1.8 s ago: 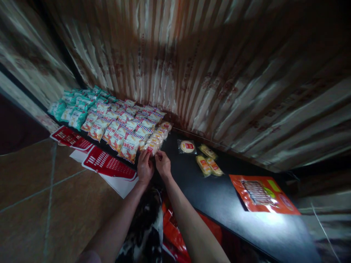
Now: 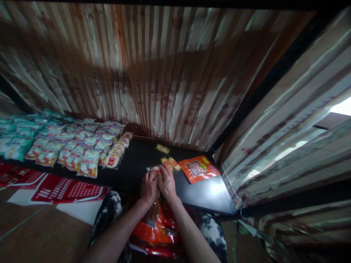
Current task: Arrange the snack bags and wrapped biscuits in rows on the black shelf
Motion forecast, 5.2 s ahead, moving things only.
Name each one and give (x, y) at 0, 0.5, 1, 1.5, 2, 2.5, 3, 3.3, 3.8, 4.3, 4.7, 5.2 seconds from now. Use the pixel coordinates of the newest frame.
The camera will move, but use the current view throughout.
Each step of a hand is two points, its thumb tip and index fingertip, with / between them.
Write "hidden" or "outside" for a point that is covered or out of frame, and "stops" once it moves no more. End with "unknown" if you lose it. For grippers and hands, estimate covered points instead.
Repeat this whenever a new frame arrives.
round wrapped biscuit with red label: (155, 172) (159, 184) (161, 187) (162, 192) (161, 192) (155, 189) (152, 187) (152, 184) (153, 182) (146, 178) (140, 174) (133, 170)
left hand: (156, 182)/(159, 173) (161, 195)/(164, 186) (160, 198)/(163, 190) (159, 201)/(164, 191) (160, 194)/(161, 194) (154, 188)/(155, 189) (147, 183)/(149, 185) (147, 182)/(149, 184) (146, 184)/(147, 181) (138, 180)/(140, 177) (132, 178)/(134, 174) (125, 176)/(127, 172)
right hand: (161, 173)/(160, 167) (164, 189)/(163, 183) (167, 194)/(166, 188) (171, 190)/(168, 184) (171, 189)/(171, 182) (163, 190)/(167, 184) (157, 186)/(155, 185) (155, 186)/(154, 185) (156, 183)/(155, 183) (146, 181)/(147, 179) (143, 175)/(141, 177) (135, 173)/(137, 171)

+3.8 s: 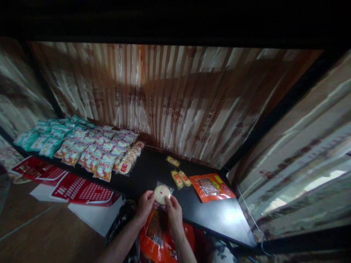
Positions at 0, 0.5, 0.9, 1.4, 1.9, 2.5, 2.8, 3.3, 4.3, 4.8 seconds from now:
round wrapped biscuit with red label: (162, 194) (155, 189) (150, 184) (142, 178) (135, 179) (128, 177) (124, 174) (120, 174) (139, 181) (151, 188)
left hand: (155, 195)/(156, 193) (147, 190)/(149, 188) (142, 187)/(144, 183) (135, 183)/(137, 180) (129, 182)/(130, 179) (120, 183)/(120, 176) (116, 182)/(116, 176) (114, 180)/(113, 174) (131, 189)/(133, 184) (146, 200)/(151, 193)
right hand: (166, 195)/(164, 195) (156, 191)/(157, 190) (153, 185)/(151, 187) (145, 182)/(146, 180) (140, 180)/(139, 181) (133, 179)/(133, 177) (128, 176)/(129, 174) (124, 176)/(126, 174) (144, 179)/(140, 180) (160, 186)/(155, 188)

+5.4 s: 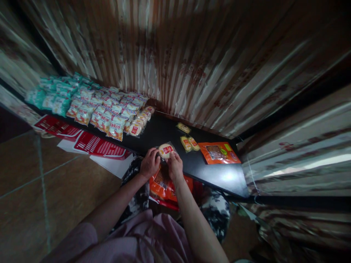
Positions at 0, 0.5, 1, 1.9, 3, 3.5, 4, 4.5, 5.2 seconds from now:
round wrapped biscuit with red label: (166, 150) (168, 151) (164, 150) (147, 143) (133, 133) (134, 131) stops
left hand: (158, 158)/(160, 151) (158, 156)/(158, 150) (160, 151)/(160, 152) (141, 142)/(142, 140) (129, 141)/(127, 133) (131, 141)/(129, 131) (133, 140)/(132, 133) stops
right hand: (171, 151)/(171, 152) (172, 153)/(174, 155) (163, 156)/(165, 156) (148, 147)/(150, 147) (136, 138)/(136, 137) (137, 136)/(138, 137) (137, 136)/(139, 136) (140, 136)/(141, 134) (142, 138)/(143, 134)

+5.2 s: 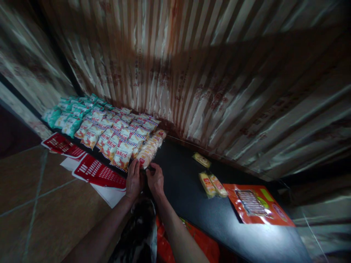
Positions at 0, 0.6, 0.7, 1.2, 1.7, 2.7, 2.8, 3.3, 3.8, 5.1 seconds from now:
yellow rectangular wrapped biscuit: (207, 184) (207, 184) (207, 184) (207, 184) (207, 184) (207, 184) (202, 182) (198, 194) (199, 196) (192, 205)
yellow rectangular wrapped biscuit: (218, 186) (218, 186) (218, 186) (218, 186) (218, 186) (215, 182) (212, 182) (207, 196) (218, 198) (219, 200)
left hand: (140, 172)/(140, 161) (155, 182)/(160, 176) (159, 184)/(165, 179) (173, 198)/(177, 190) (176, 204)/(178, 196) (200, 206)/(200, 192) (202, 203)/(203, 190) (198, 209)/(198, 197) (198, 211)/(199, 201) (195, 212)/(189, 202)
right hand: (149, 170)/(151, 164) (164, 183)/(160, 179) (168, 185)/(163, 181) (179, 195)/(173, 189) (185, 203)/(178, 198) (210, 192)/(210, 182) (208, 193)/(208, 183) (207, 209)/(203, 195) (207, 211)/(207, 198) (207, 202)/(203, 193)

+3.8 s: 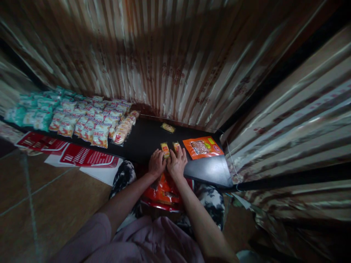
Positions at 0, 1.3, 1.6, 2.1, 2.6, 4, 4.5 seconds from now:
yellow rectangular wrapped biscuit: (165, 150) (160, 157) (159, 155) (160, 151) (158, 149) (156, 140) (157, 137)
left hand: (164, 159)/(165, 153) (161, 160)/(158, 155) (159, 157)/(155, 156) (157, 159)/(157, 154) (158, 155)/(157, 151) (155, 146)/(154, 143) (153, 144)/(153, 139)
right hand: (170, 158)/(171, 150) (169, 151)/(168, 148) (167, 152)/(168, 149) (162, 153)/(162, 152) (161, 152)/(160, 150) (156, 143)/(155, 142) (156, 139)/(157, 139)

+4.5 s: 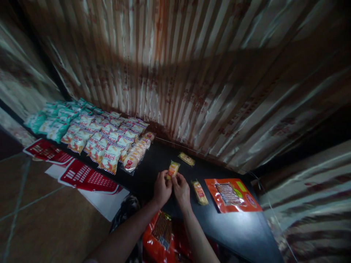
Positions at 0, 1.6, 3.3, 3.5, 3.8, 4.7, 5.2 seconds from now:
yellow rectangular wrapped biscuit: (173, 170) (185, 184) (181, 184) stops
large orange snack bag: (163, 234) (163, 234) (169, 233) (173, 236) (180, 244) (183, 243) (185, 246)
left hand: (168, 179)/(168, 172) (180, 198)/(186, 189) (163, 230)/(163, 224) (166, 233)/(169, 221) unknown

